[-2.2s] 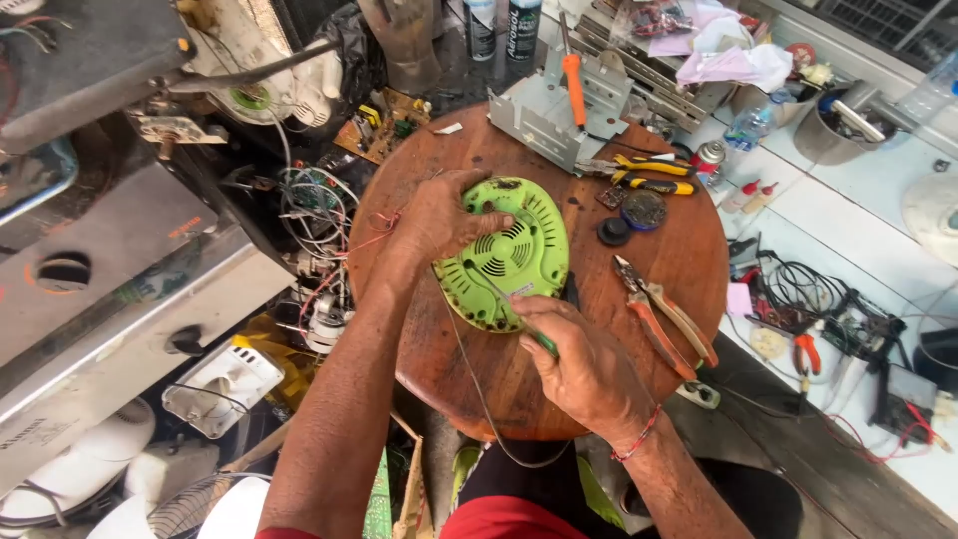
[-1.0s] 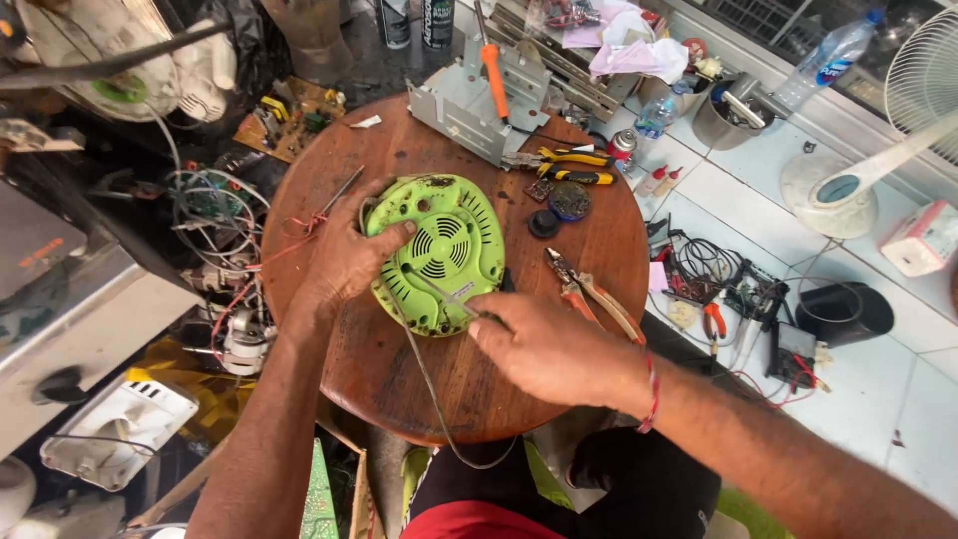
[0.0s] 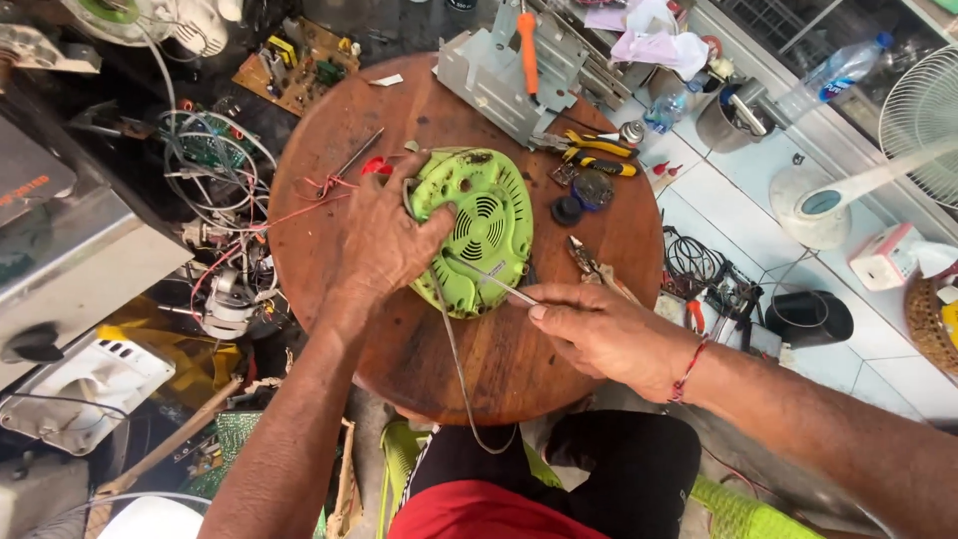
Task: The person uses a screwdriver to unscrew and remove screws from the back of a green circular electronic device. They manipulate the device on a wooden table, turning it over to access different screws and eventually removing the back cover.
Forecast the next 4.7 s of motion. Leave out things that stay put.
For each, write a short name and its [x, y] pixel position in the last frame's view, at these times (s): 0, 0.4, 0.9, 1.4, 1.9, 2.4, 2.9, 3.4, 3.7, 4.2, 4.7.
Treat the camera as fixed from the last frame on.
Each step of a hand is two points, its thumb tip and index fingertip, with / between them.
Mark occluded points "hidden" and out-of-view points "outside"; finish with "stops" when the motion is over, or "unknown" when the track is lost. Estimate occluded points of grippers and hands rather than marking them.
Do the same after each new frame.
green round appliance base with cord: [470, 231] [468, 232] [477, 223] [455, 189] [442, 181] [449, 178] [432, 177] [444, 170] [440, 186] [449, 220] [459, 222]
green-handled screwdriver: [524, 298] [511, 274] [574, 279] [540, 182] [535, 125] [497, 139] [443, 97] [469, 112] [456, 105] [474, 180] [511, 203]
left hand: [451, 214]/[425, 160] [448, 214]/[419, 159] [478, 239]/[419, 154] [443, 184]/[398, 143] [429, 171]/[386, 132] [433, 172]/[371, 150] [414, 168]/[371, 143] [426, 168]/[382, 130] [420, 177]/[373, 150] [429, 220]/[379, 204] [450, 219]/[406, 190]
right hand: [539, 314]/[514, 304] [565, 285]/[518, 259] [614, 294]/[584, 286] [623, 155]/[574, 194] [549, 108]/[521, 137] [620, 121]/[554, 162] [521, 76]/[501, 157] [595, 83]/[530, 152] [562, 67]/[514, 157] [578, 141]/[524, 196] [589, 172]/[547, 198]

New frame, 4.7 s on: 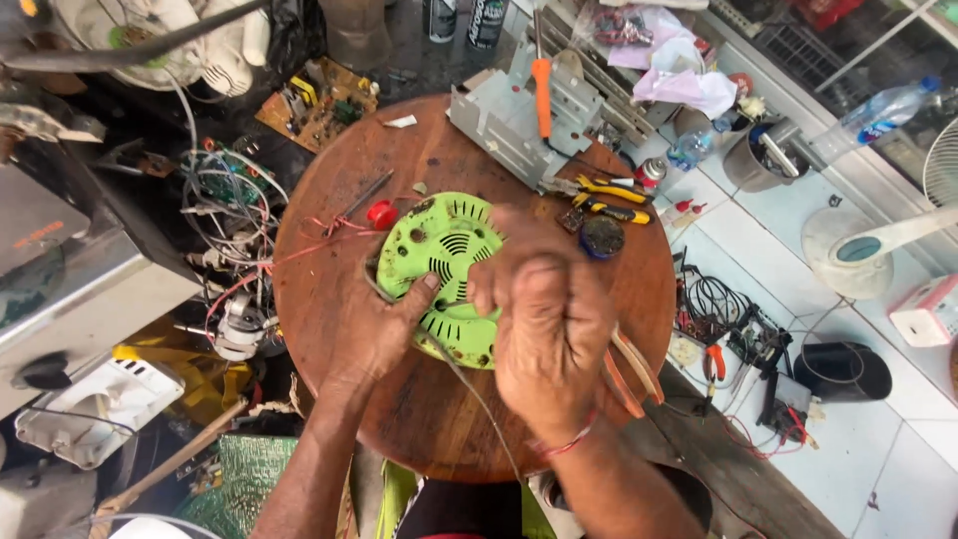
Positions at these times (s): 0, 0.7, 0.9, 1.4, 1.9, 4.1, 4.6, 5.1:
green round appliance base with cord: [448, 277] [470, 297] [462, 281] [468, 296] [463, 276] hidden hidden [402, 328]
green-handled screwdriver: [464, 302] [493, 310] [501, 312] [441, 311] [492, 298] [726, 356] stops
red-handled screwdriver: hidden hidden hidden hidden hidden [613, 258] [627, 271] [718, 288]
left hand: [435, 276]/[398, 242] [445, 300]/[422, 243] [441, 291]/[381, 251] [437, 289]/[430, 229] [448, 279]/[400, 238] unknown
right hand: [541, 280]/[506, 293] [512, 384]/[490, 425] [590, 300]/[542, 297] [508, 363]/[490, 420] [584, 285]/[551, 258] [666, 320]/[678, 314] [594, 290]/[596, 283] [728, 306]/[743, 292]

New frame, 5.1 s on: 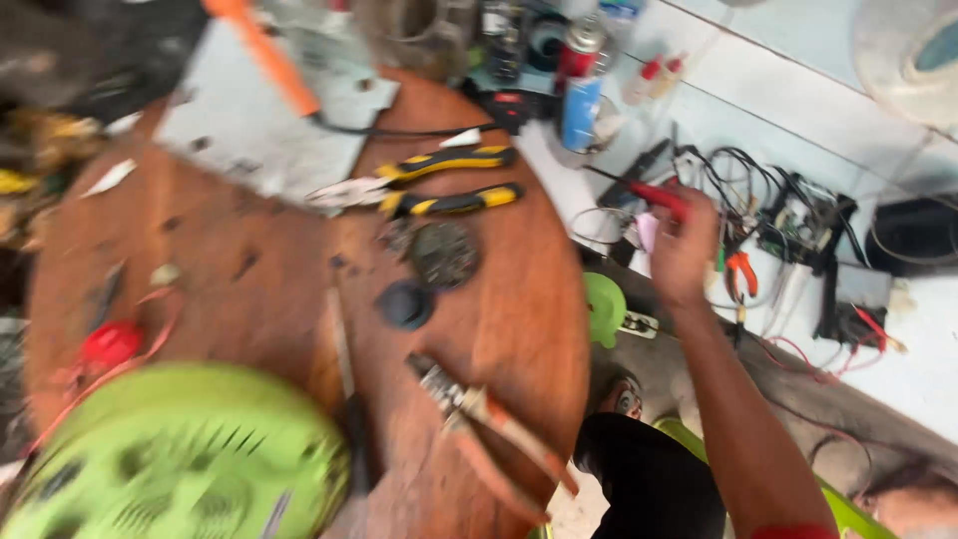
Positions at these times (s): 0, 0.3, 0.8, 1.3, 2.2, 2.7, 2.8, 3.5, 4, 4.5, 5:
green round appliance base with cord: [187, 464] [171, 503] outside outside outside outside outside outside outside outside outside
red-handled screwdriver: [647, 192] [822, 482] outside outside outside outside outside outside outside outside outside
left hand: [105, 518]/[40, 411] outside/[50, 432] outside outside/[17, 498] outside/[38, 501] outside/[40, 495] outside/[40, 500] outside/[28, 497] outside/[21, 503] outside/[18, 506] outside/[38, 492]
right hand: [668, 209]/[682, 185] outside/[943, 497] outside outside outside outside outside outside outside outside outside

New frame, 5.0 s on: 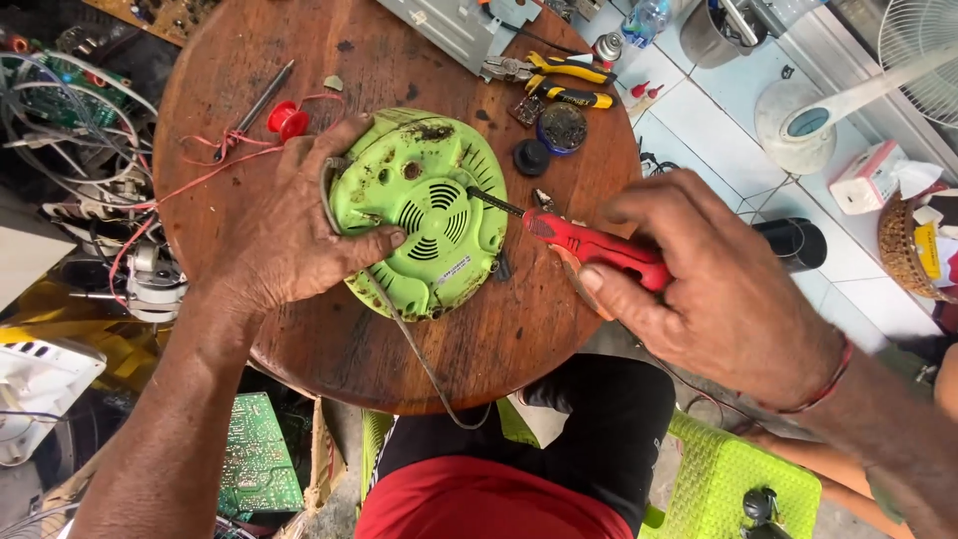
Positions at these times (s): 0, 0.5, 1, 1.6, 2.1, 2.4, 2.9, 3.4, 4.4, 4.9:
green round appliance base with cord: [421, 214] [420, 214] [419, 214] [420, 215] [421, 215] [427, 216] [432, 216] [421, 217] [398, 214] [436, 219]
red-handled screwdriver: [569, 238] [566, 241] [565, 241] [571, 238] [572, 233] [571, 238] [603, 249] [646, 323] [619, 313] [592, 308]
left hand: [407, 243]/[360, 122] [397, 241]/[361, 121] [395, 237]/[354, 122] [393, 237]/[353, 122] [399, 237]/[359, 118] [409, 237]/[374, 118] [411, 237]/[382, 118] [387, 240]/[368, 123] [357, 227]/[334, 119] [410, 235]/[394, 119]
right hand: [593, 276]/[618, 222] [568, 305]/[622, 223] [587, 301]/[590, 247] [561, 298]/[603, 227] [602, 280]/[597, 240] [549, 310]/[604, 226] [621, 297]/[640, 267] [667, 365]/[697, 347] [628, 359]/[643, 351] [588, 337]/[621, 306]

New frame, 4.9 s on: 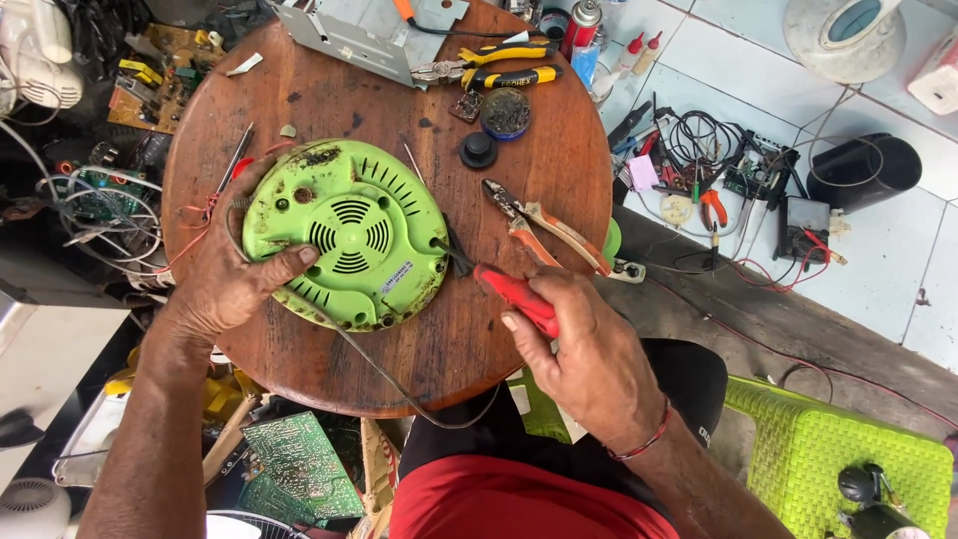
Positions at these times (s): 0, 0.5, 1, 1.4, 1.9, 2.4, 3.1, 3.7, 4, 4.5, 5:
red-handled screwdriver: [506, 290] [513, 293] [518, 258] [508, 274] [499, 274] [500, 275] [490, 275] [485, 276] [500, 271] stops
right hand: [509, 321]/[535, 283] [522, 328]/[539, 296] [532, 273]/[550, 251] [526, 306]/[557, 278] [511, 299]/[526, 253] [489, 329]/[510, 248] [521, 312]/[490, 268] [526, 323]/[494, 285] [513, 313]/[517, 255] [517, 321]/[508, 269] [533, 322]/[498, 270]

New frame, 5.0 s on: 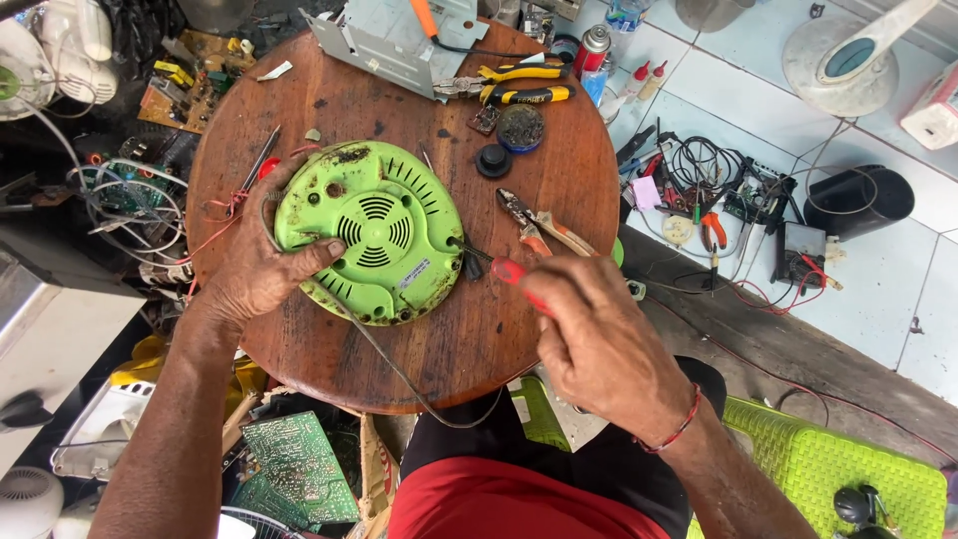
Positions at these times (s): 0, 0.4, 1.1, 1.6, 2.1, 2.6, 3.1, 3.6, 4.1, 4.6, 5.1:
green round appliance base with cord: [368, 232] [366, 233] [347, 205] stops
red-handled screwdriver: [512, 275] [521, 284] [478, 332] [427, 343] [419, 337] [426, 327] [413, 342] [421, 334] [402, 333] [411, 324] [414, 323]
left hand: [337, 248]/[311, 160] [341, 248]/[317, 157] [321, 217]/[260, 143] [320, 214]/[265, 143] stops
right hand: [545, 321]/[514, 269] [519, 327]/[558, 265] [501, 368]/[514, 342] [433, 376]/[440, 355] [432, 380]/[432, 346] [435, 355]/[434, 324] [422, 379]/[421, 348] [413, 395]/[448, 317] [451, 385]/[410, 354] [434, 366]/[401, 318] [431, 361]/[429, 326]

